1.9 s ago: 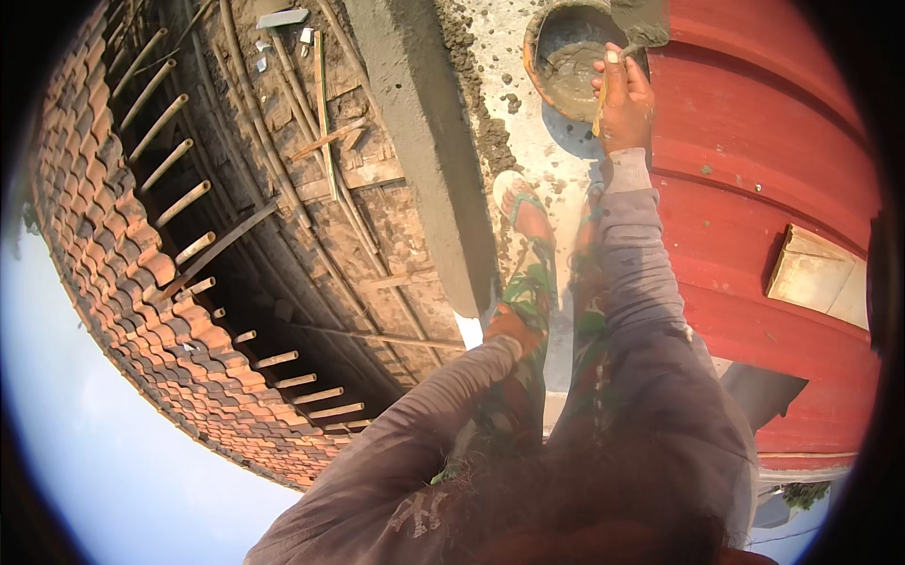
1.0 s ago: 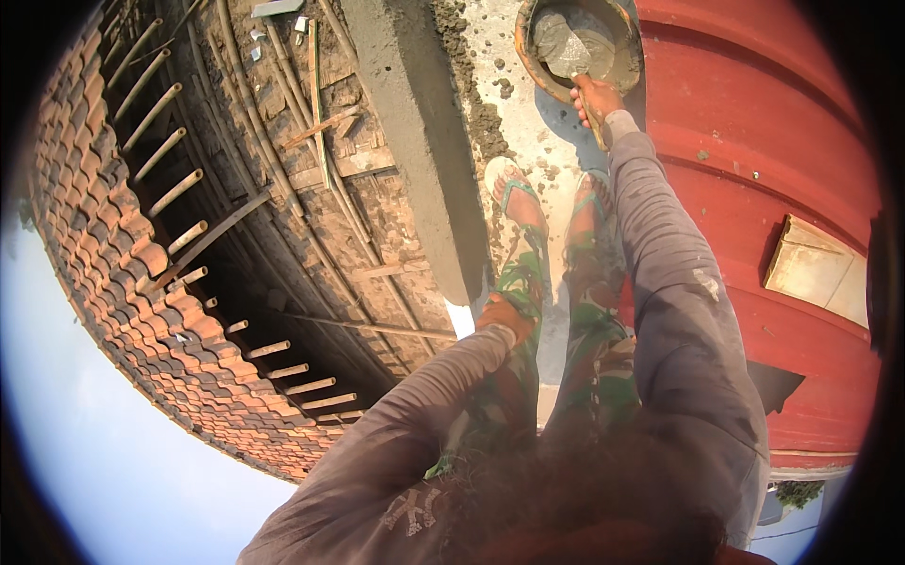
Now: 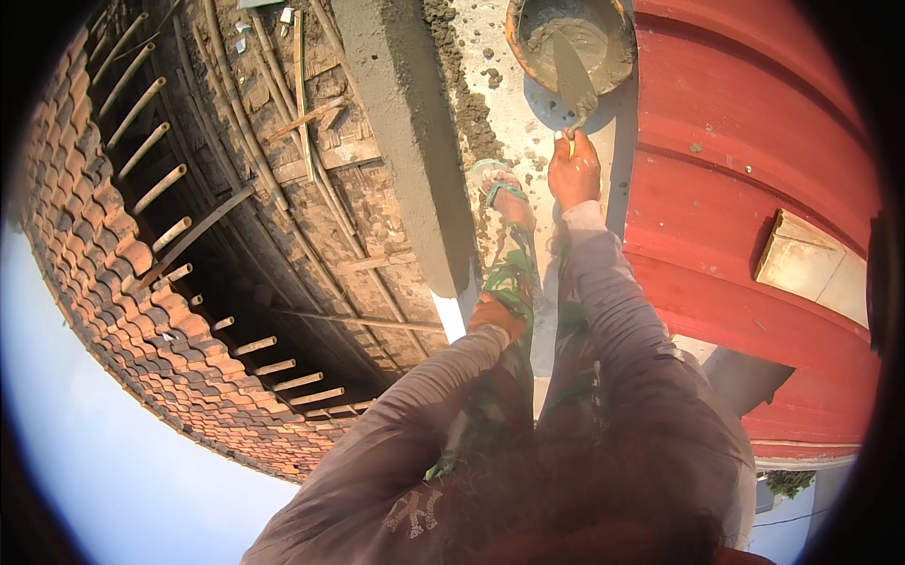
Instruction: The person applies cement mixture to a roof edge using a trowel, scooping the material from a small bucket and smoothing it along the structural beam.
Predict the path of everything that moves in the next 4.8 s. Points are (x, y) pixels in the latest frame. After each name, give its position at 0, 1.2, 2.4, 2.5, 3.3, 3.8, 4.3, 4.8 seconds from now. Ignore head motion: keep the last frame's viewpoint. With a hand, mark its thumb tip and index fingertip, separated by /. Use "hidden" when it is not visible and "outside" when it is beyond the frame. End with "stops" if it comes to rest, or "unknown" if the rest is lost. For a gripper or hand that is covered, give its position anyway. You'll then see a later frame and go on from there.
metal trowel with yellow handle: (581, 110) (442, 149) (555, 97) (526, 107) (580, 66) (606, 79) (568, 145) (580, 49)
left hand: (525, 318)/(481, 296) (520, 331)/(480, 309) (525, 330)/(482, 305) (525, 332)/(483, 304) (525, 325)/(482, 304) (527, 324)/(482, 303) (517, 317)/(476, 300) (501, 343)/(460, 304)
right hand: (561, 138)/(568, 137) (431, 185)/(440, 177) (521, 116)/(539, 106) (503, 129)/(521, 120) (579, 68)/(576, 84) (568, 89)/(581, 80) (555, 180)/(566, 166) (575, 64)/(578, 73)

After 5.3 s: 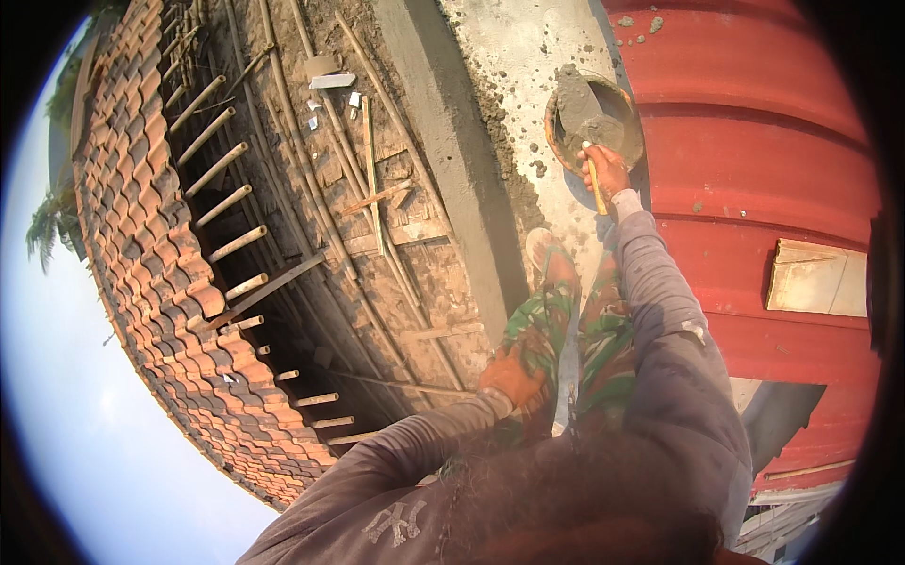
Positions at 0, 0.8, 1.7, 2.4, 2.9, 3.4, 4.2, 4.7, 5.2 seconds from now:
metal trowel with yellow handle: (585, 138) (517, 176) (602, 151) (505, 80) (615, 161) (601, 155) stops
wooden plastering float: hidden hidden hidden hidden hidden (698, 384) (679, 359) (738, 362) (524, 250)
left hand: (543, 373)/(513, 344) (569, 367)/(535, 346) (567, 364)/(536, 342) (568, 365)/(537, 342) (546, 357)/(514, 330) (524, 350)/(507, 331) (557, 397)/(547, 383) (501, 343)/(495, 338) (514, 371)/(499, 366)
right hand: (588, 145)/(583, 156) (515, 197)/(525, 187) (610, 167)/(609, 181) (513, 95)/(519, 86) (604, 193)/(611, 193) (653, 421)/(648, 422) (683, 363)/(688, 362) (735, 380)/(744, 372) (529, 242)/(531, 248)

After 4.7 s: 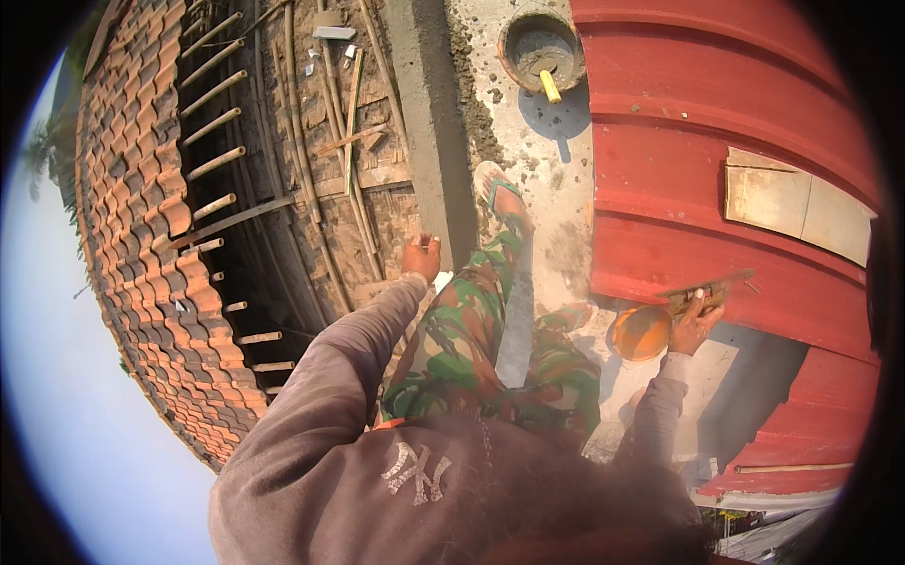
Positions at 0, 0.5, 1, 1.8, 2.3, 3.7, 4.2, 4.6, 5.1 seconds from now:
wooden plastering float: (701, 291) (470, 160) (461, 176) (449, 158) (446, 80) (454, 90) (451, 40) (458, 78) (461, 42)
left hand: (434, 240)/(429, 239) (439, 250)/(426, 255) (470, 225)/(441, 231) (492, 221)/(463, 220) (504, 209)/(460, 211) (505, 211)/(462, 216) (504, 201)/(459, 208) (502, 193)/(457, 203) (488, 192)/(478, 207)
right hand: (699, 291)/(709, 290) (474, 146)/(477, 158) (457, 193)/(465, 175) (451, 175)/(457, 153) (448, 72)/(454, 76) (459, 99)/(461, 92) (456, 46)/(454, 34) (451, 64)/(458, 71) (451, 31)/(455, 38)

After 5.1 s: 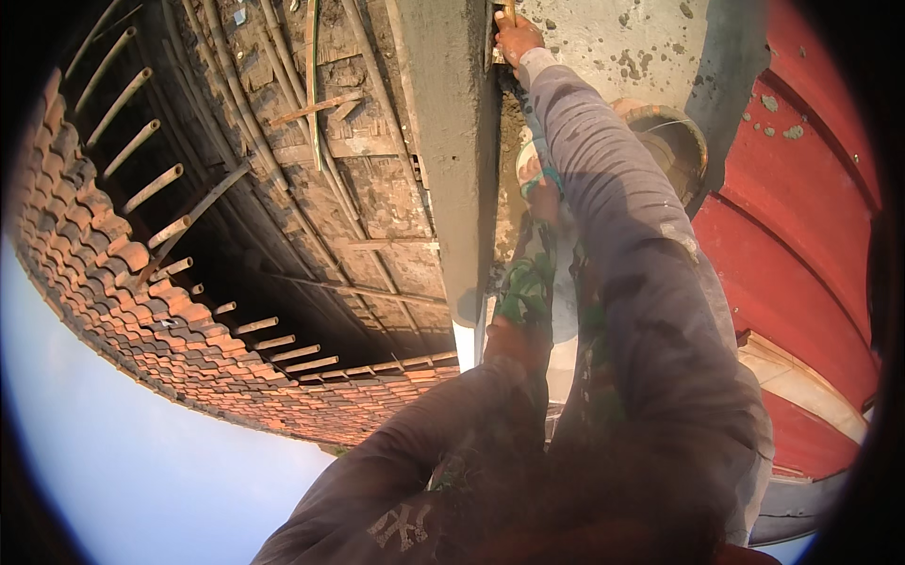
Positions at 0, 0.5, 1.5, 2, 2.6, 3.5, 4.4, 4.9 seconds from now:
wooden plastering float: (499, 28) (489, 106) (491, 124) (488, 166) outside (490, 0) (493, 164) (478, 99)
left hand: (536, 338)/(521, 336) (550, 344)/(501, 324) stops
right hand: (495, 24)/(496, 29) (491, 86)/(487, 97) (489, 117)/(489, 109) (489, 156)/(486, 161) outside outside/(488, 7) (493, 155)/(493, 152) (481, 88)/(485, 92)

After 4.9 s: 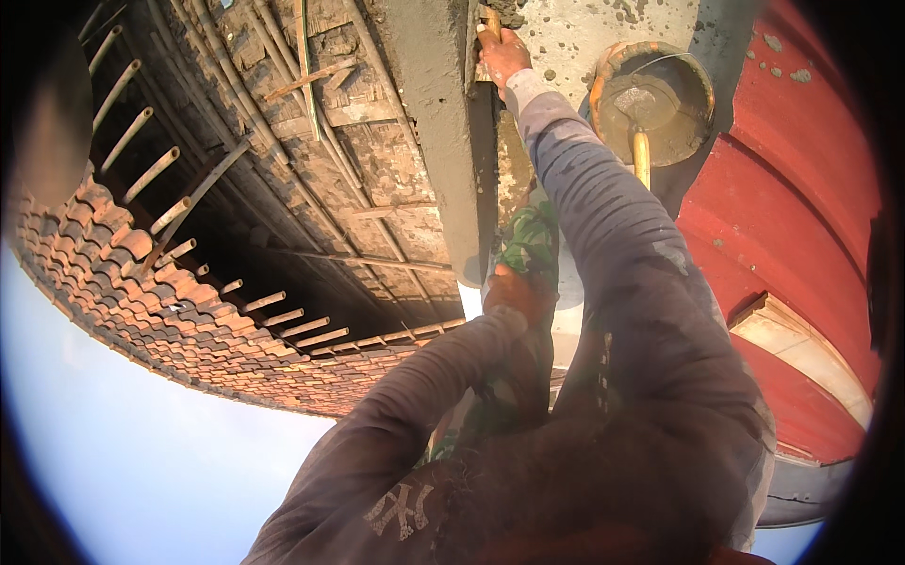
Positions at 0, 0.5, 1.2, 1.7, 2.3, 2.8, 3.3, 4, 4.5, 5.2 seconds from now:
wooden plastering float: (477, 47) (491, 165) (486, 183) (508, 150) (538, 104) (530, 49) (538, 48) (534, 175) (531, 143) (527, 180)
left hand: (557, 296)/(507, 278) (549, 306)/(512, 281) (575, 307)/(526, 291) (584, 307)/(538, 294) (583, 313)/(538, 300) (584, 314)/(536, 301) (544, 365)/(512, 340) (521, 358)/(498, 343) stops
right hand: (478, 34)/(483, 40) (495, 153)/(491, 164) (486, 175)/(493, 174) outside (547, 128)/(547, 107) (538, 64)/(539, 49) (545, 58)/(548, 43) (540, 199)/(538, 178) (537, 163)/(538, 143) (530, 195)/(542, 181)

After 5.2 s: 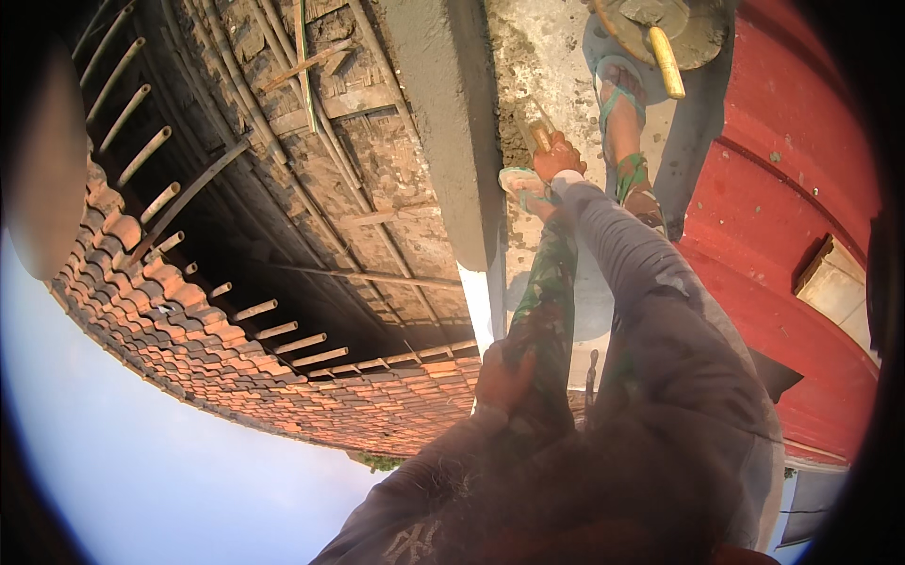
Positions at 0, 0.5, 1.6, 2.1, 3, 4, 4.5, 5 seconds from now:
wooden plastering float: (536, 133) (479, 34) (488, 84) (495, 91) (512, 153) (545, 42) (550, 143) (487, 153)
left hand: (535, 355)/(509, 341) (542, 355)/(508, 335) (547, 351)/(514, 332) (557, 349)/(521, 329) (554, 353)/(523, 335) (540, 362)/(517, 347) (537, 363)/(512, 343) (536, 351)/(506, 330)
right hand: (540, 149)/(553, 134) (489, 23)/(478, 38) (496, 53)/(493, 79) (496, 78)/(507, 67) (514, 143)/(524, 155) (551, 67)/(557, 51) (549, 146)/(558, 138) (492, 147)/(491, 128)

